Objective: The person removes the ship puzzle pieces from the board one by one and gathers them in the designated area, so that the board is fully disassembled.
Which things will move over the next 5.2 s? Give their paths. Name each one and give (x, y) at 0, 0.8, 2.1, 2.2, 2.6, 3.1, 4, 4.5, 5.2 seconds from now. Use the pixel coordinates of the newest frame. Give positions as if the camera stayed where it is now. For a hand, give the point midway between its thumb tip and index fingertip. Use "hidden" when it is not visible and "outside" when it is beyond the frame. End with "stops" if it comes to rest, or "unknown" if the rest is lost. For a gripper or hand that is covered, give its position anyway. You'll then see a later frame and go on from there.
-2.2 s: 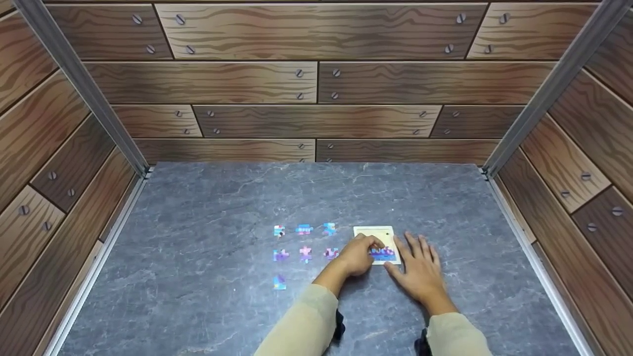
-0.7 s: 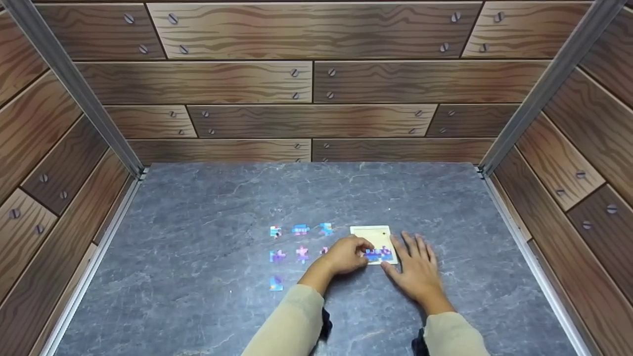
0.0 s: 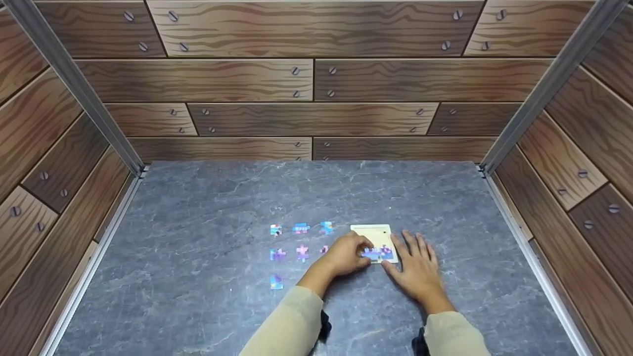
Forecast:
blue-purple puzzle edge piece: (372, 255) (371, 258) (305, 277) (303, 279) stops
left hand: (377, 258) (379, 261) (316, 278) (314, 280) (316, 286) (314, 285) (326, 261) (366, 244) (389, 250)

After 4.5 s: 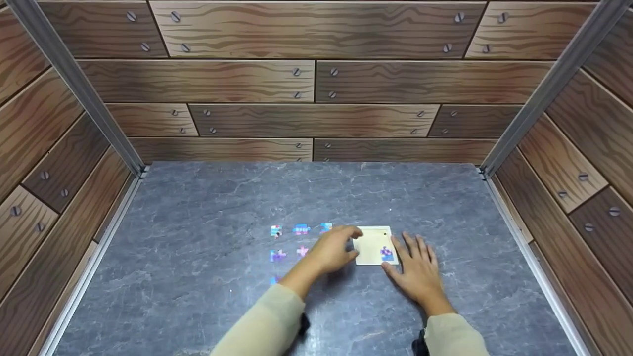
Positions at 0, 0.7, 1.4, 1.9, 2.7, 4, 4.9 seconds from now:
blue-pink puzzle corner piece: (387, 254) (387, 254) (384, 251) (383, 250) (383, 249) (349, 249) (330, 281)
left hand: (367, 246) (390, 252) (388, 248) (390, 251) (390, 251) (359, 251) (341, 284)

